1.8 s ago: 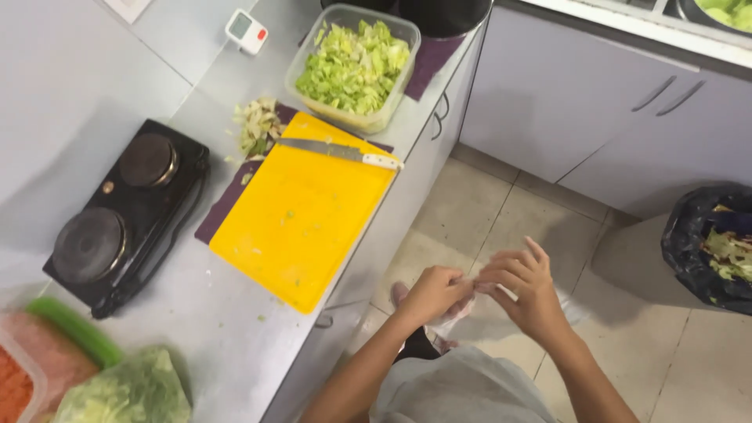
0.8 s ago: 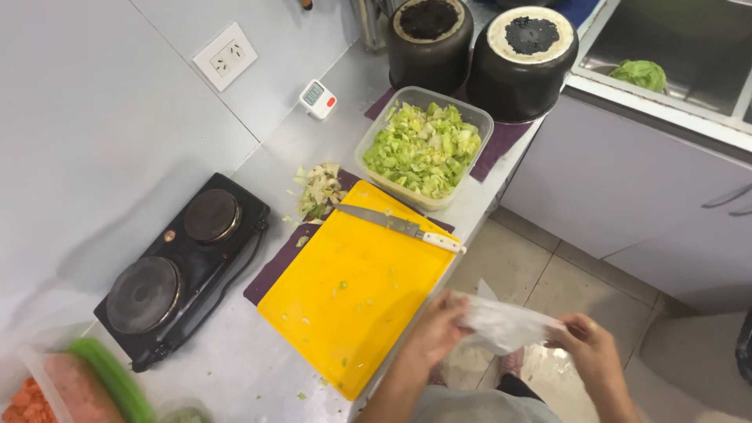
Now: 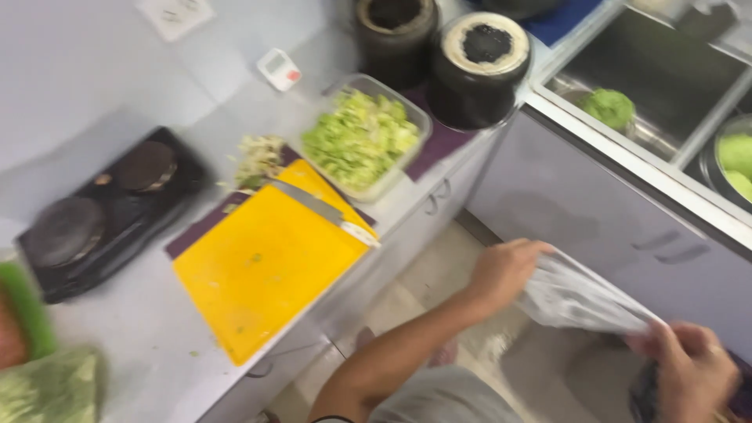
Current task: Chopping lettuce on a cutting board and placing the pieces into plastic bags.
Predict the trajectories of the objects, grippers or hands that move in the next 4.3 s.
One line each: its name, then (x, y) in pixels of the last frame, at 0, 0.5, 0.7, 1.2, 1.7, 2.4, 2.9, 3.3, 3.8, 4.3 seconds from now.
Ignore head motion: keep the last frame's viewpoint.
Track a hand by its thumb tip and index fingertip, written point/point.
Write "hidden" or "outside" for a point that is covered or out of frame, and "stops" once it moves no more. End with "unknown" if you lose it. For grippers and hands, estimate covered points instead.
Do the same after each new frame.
clear plastic bag: (582, 296) (637, 280) (545, 330) (511, 326) (446, 258) (284, 341) outside (81, 394) (50, 381) (62, 379)
clear plastic container of chopped lettuce: (362, 137) (362, 137) (362, 137) (362, 137) (362, 137) (384, 133) (294, 193) (264, 259) (230, 272) (230, 272)
left hand: (539, 262)/(549, 252) (536, 253)/(589, 218) (502, 302)/(543, 282) (453, 344)/(482, 307) (382, 300)/(382, 269) (221, 404)/(225, 390) outside outside/(57, 398) (43, 407)/(34, 379) (23, 395)/(40, 367)
right hand: (653, 320)/(652, 329) (632, 334)/(631, 302) (604, 343)/(594, 329) (574, 344)/(559, 317) (510, 231)/(505, 237) (430, 157)/(439, 147) (340, 175)/(341, 161) (308, 264)/(311, 250) (237, 325)/(212, 276) (251, 288)/(238, 257)

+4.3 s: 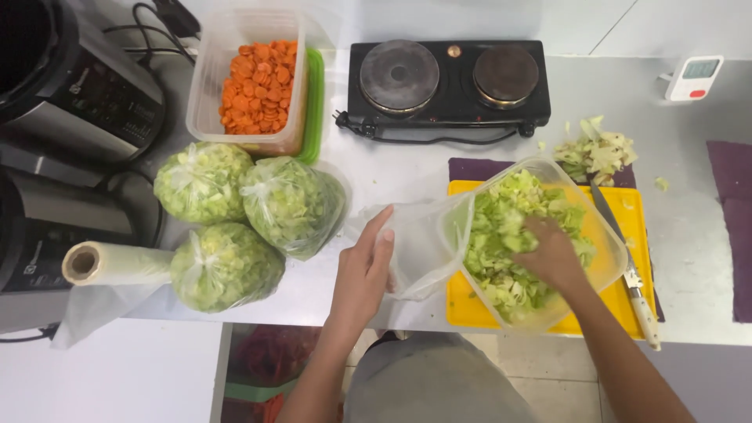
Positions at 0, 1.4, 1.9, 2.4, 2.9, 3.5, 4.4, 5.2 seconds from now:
clear plastic bag: (417, 244) (422, 246) (421, 226) (425, 218) (415, 231) (406, 233) (396, 215) (391, 223)
handful of chopped lettuce: (517, 233) hidden (420, 222) (426, 217) hidden hidden hidden hidden
handful of chopped lettuce: hidden hidden hidden (483, 223) (520, 184) (432, 201) hidden hidden
left hand: (390, 234)/(392, 209) (417, 196)/(427, 174) (395, 198)/(413, 178) (406, 199)/(421, 181) (402, 196)/(420, 184) (401, 184)/(412, 166) (362, 197)/(376, 178) (369, 187)/(385, 167)
right hand: (515, 256)/(526, 220) (413, 238)/(414, 230) (496, 250)/(495, 207) (473, 249)/(475, 213) (524, 219)/(524, 169) (403, 199)/(402, 197) (466, 176)/(467, 172) (408, 219)/(399, 210)

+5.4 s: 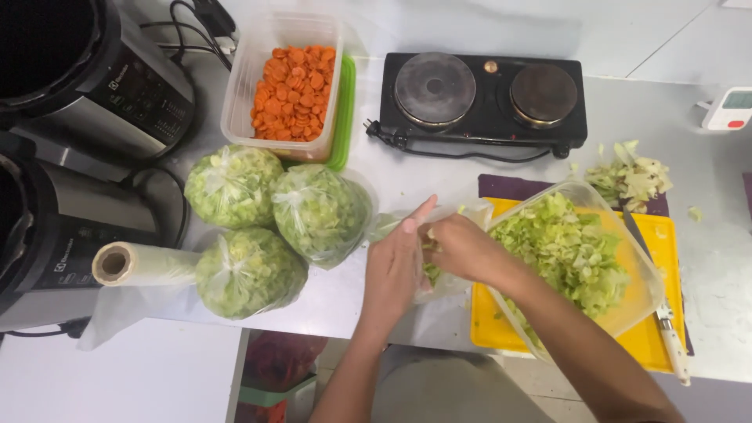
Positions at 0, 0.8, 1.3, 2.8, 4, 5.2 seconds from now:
left hand: (408, 218)/(431, 199) (424, 233)/(433, 233) (426, 237)/(443, 230) (425, 178)/(428, 160) (398, 219)/(414, 203) (406, 220)/(423, 206)
right hand: (424, 250)/(419, 238) (566, 297)/(594, 249) (537, 283)/(546, 234) (435, 211)/(422, 200) (488, 246)/(482, 238) (581, 273)/(575, 239)

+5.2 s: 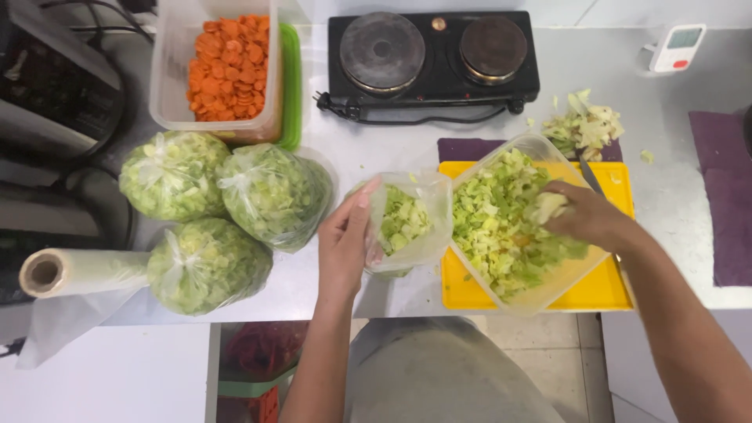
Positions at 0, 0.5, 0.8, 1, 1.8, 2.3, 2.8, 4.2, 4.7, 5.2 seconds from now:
clear plastic bag: (403, 223) (401, 227) (394, 228) (389, 226) (385, 220) (391, 221) (395, 213) (402, 212) (401, 222) (393, 230)
handful of chopped lettuce: (550, 211) (419, 212) (400, 213) (387, 210) hidden hidden hidden hidden hidden hidden
handful of chopped lettuce: hidden hidden hidden hidden hidden hidden hidden (476, 222) (540, 202) (390, 203)
left hand: (363, 197)/(380, 180) (372, 182)/(385, 163) (362, 180)/(377, 164) (350, 182)/(366, 166) (346, 191)/(363, 176) (354, 191)/(370, 175) (341, 195)/(355, 179) (356, 186)/(370, 170) (367, 186)/(381, 170) (368, 188)/(380, 169)
right hand: (546, 226)/(538, 194) (430, 230)/(401, 204) (391, 216)/(377, 191) (380, 223)/(365, 188) (381, 226)/(377, 210) (400, 219)/(386, 204) (610, 103)/(616, 93) (477, 255)/(464, 221) (533, 229)/(513, 206) (384, 218)/(387, 174)

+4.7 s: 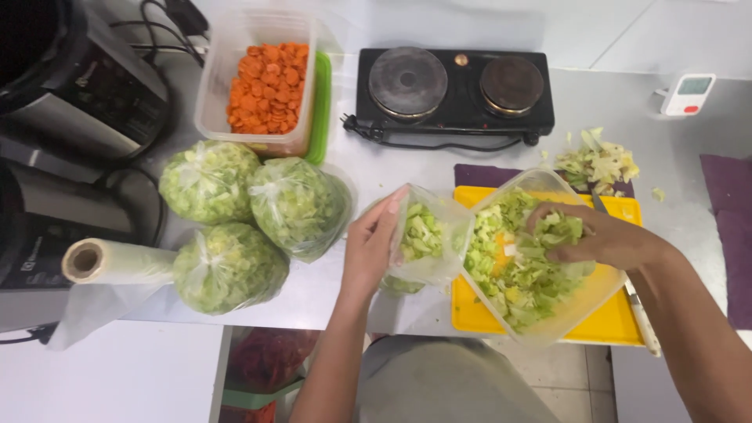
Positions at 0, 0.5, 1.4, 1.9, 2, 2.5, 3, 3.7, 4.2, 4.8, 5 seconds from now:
clear plastic bag: (423, 241) (414, 248) (425, 237) (428, 232) (427, 233) (420, 245) (416, 241) (434, 230) (430, 230) (427, 236) (421, 236)
handful of chopped lettuce: (557, 233) (410, 224) hidden hidden hidden hidden hidden hidden hidden hidden hidden
handful of chopped lettuce: hidden hidden hidden (513, 263) (535, 254) (436, 241) (417, 228) hidden hidden hidden hidden
handful of chopped lettuce: hidden hidden hidden hidden hidden hidden hidden hidden hidden (495, 278) (532, 259)
left hand: (394, 205)/(407, 191) (394, 207)/(406, 191) (390, 215)/(405, 200) (391, 209)/(405, 195) (391, 209)/(406, 195) (413, 204)/(416, 176) (398, 206)/(407, 201) (407, 198)/(416, 192) (401, 197)/(410, 191) stops
right hand: (549, 259)/(530, 235) (404, 238)/(409, 196) (485, 297)/(496, 237) (513, 276)/(505, 257) (532, 268)/(521, 254) (430, 241)/(421, 215) (430, 252)/(417, 221) (490, 233)/(501, 209) (494, 297)/(470, 266) (501, 291)/(480, 264) (532, 282)/(517, 256)

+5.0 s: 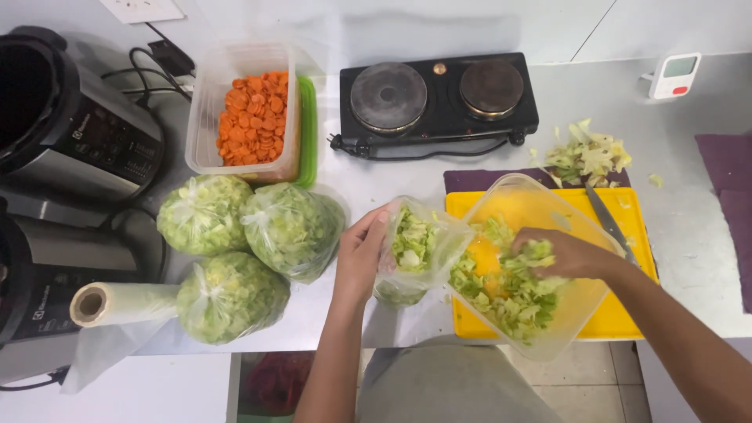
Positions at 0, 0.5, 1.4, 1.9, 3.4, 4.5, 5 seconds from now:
handful of chopped lettuce: (532, 258) (443, 242) hidden hidden hidden hidden hidden
handful of chopped lettuce: hidden hidden hidden hidden (555, 240) (406, 238) hidden
left hand: (386, 215)/(399, 207) (399, 205)/(413, 195) (393, 219)/(398, 217) (393, 211)/(404, 207) (398, 201)/(410, 199) (383, 211)/(401, 209) (383, 209)/(400, 207)
right hand: (535, 281)/(517, 256) (443, 256)/(422, 236) (411, 268)/(402, 260) (534, 265)/(546, 240) (547, 264)/(526, 240) (419, 264)/(400, 237) (465, 287)/(446, 269)

